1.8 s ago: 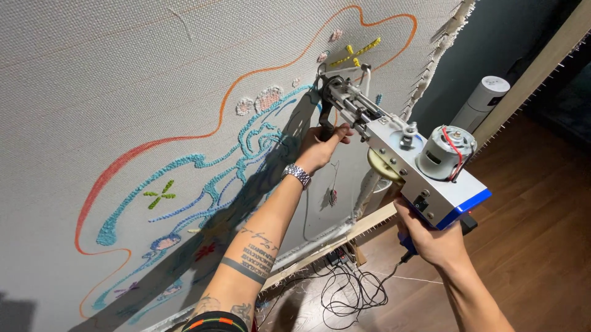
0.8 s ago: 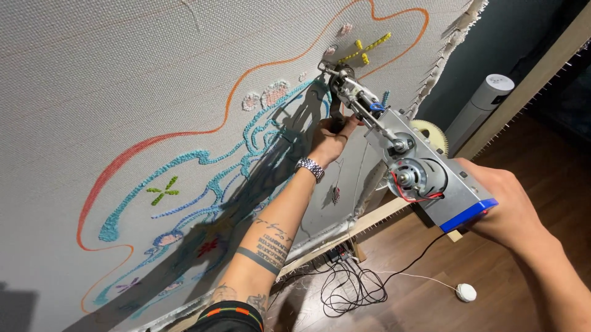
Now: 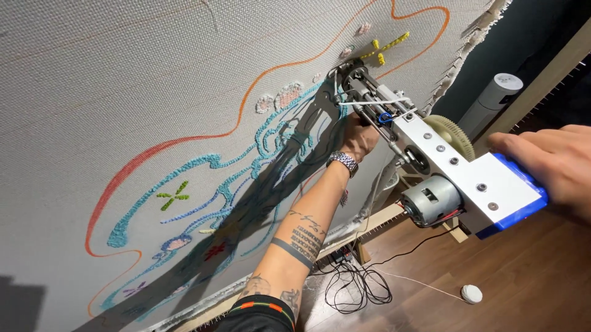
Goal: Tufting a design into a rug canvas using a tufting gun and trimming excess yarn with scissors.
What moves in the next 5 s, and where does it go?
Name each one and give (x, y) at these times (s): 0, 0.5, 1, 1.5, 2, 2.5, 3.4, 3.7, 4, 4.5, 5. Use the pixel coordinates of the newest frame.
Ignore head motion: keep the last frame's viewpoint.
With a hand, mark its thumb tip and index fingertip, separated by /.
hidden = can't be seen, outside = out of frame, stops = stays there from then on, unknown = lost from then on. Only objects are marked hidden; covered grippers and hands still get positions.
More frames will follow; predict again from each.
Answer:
blue and silver tufting gun: (436, 150) (451, 150) (463, 150) (448, 152) (447, 159) (462, 160) (460, 189) (463, 192) (462, 182) (459, 177) (452, 166)
left hand: (377, 114)/(380, 116) (406, 114)/(409, 99) (433, 86)/(440, 96) (420, 94)/(427, 104) (381, 144)/(385, 146) (386, 160)/(395, 155) (305, 71)/(295, 75) (313, 99)/(306, 84) (360, 175)/(369, 145) (380, 178)/(377, 179) (379, 169)/(383, 163)
right hand: (511, 172)/(492, 137) (521, 167)/(505, 111) (525, 143)/(530, 111) (517, 126)/(499, 105) (536, 196)/(489, 145) (478, 207)/(485, 198) (464, 247)/(470, 234) (468, 242)/(471, 233) (469, 234)/(469, 224) (469, 231)/(473, 223) (462, 216)/(462, 208)

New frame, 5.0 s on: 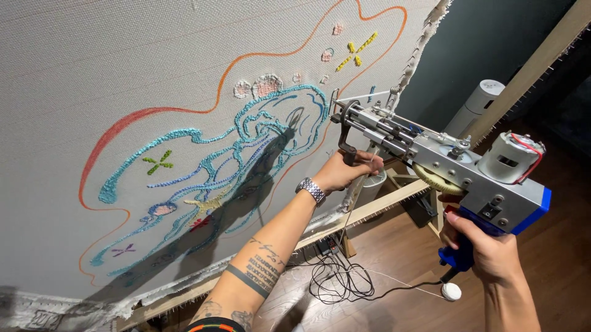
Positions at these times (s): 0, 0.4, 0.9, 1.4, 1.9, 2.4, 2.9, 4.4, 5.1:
blue and silver tufting gun: (445, 168) (432, 154) (431, 150) (427, 144) (404, 148) (400, 148) (399, 148) (402, 139) (403, 148)
left hand: (375, 169)/(379, 163) (369, 152)/(371, 151) (374, 148)/(372, 148) (375, 142)/(375, 143) (352, 128)/(348, 126) (331, 118)/(343, 117) (331, 115)/(334, 118) (358, 121)/(355, 117) (353, 120)/(351, 115)
right hand: (452, 215)/(453, 208) (451, 209)/(455, 192) (444, 197)/(452, 195) (444, 196)/(451, 178) (448, 178)/(437, 139) (446, 186)/(441, 149) (441, 182)/(435, 150) (417, 191)/(420, 175) (382, 181)/(386, 181)

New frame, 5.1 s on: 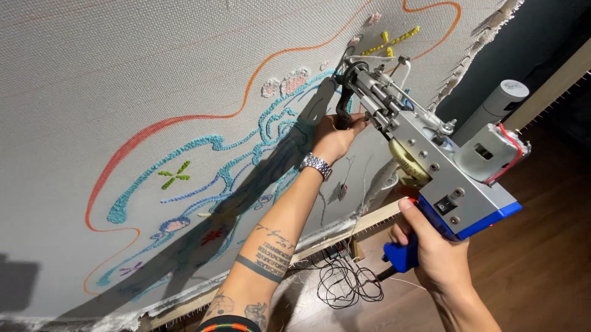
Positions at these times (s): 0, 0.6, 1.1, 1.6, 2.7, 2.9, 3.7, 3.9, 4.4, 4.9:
blue and silver tufting gun: (425, 161) (431, 150) (452, 174) (473, 186) (526, 228) (521, 228) (514, 229) (511, 228) stops
left hand: (367, 124)/(365, 119) (363, 124)/(356, 122) (391, 150)/(391, 143) (408, 151)/(406, 145) (347, 77)/(343, 70) (350, 78)/(341, 76) (346, 105)/(334, 98) (351, 88)/(340, 86) (341, 102)/(333, 98) (347, 81)/(339, 80)
right hand: (404, 202)/(408, 201) (403, 202)/(394, 191) (436, 238)/(420, 211) (460, 252)/(445, 233) (493, 289)/(490, 299) (488, 291)/(488, 295) (491, 290)/(473, 261) stops

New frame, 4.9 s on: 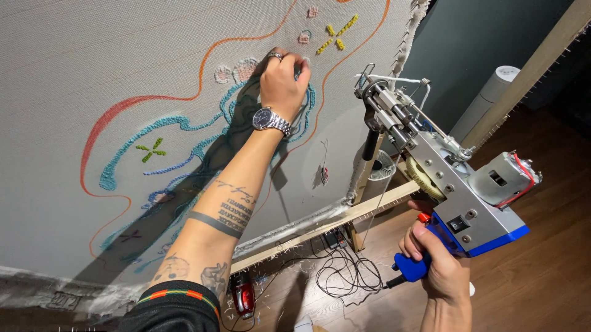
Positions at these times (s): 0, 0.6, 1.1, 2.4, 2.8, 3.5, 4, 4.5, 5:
blue and silver tufting gun: (437, 172) (430, 172) (430, 172) (447, 167) (471, 140) (503, 64) (465, 78) (427, 60) (427, 60)
left hand: (306, 62)/(300, 62) (305, 95)/(299, 92) (314, 65)/(308, 55) (355, 158)/(359, 127) (379, 121)/(382, 122) (475, 21)/(458, 21) (456, 34)/(430, 41) (350, 166)/(352, 165) (307, 228)/(307, 228)
right hand: (419, 225)/(409, 204) (416, 226)/(408, 205) (417, 226)/(408, 205) (501, 232)/(445, 207) (512, 189)/(469, 164) (524, 107)/(470, 119) (481, 110)/(436, 124) (385, 163)/(392, 156) (325, 244)/(324, 243)

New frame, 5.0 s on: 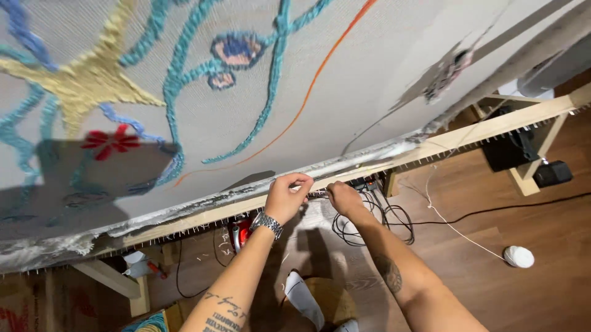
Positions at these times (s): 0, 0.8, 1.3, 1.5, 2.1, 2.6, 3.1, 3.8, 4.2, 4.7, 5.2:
steel scissors: hidden (347, 203) outside hidden hidden hidden hidden hidden hidden hidden hidden
left hand: (311, 183)/(312, 182) (337, 189)/(320, 198) (586, 29)/(563, 12) unknown
right hand: (330, 193)/(329, 191) (348, 219)/(346, 210) (551, 90)/(574, 72) unknown

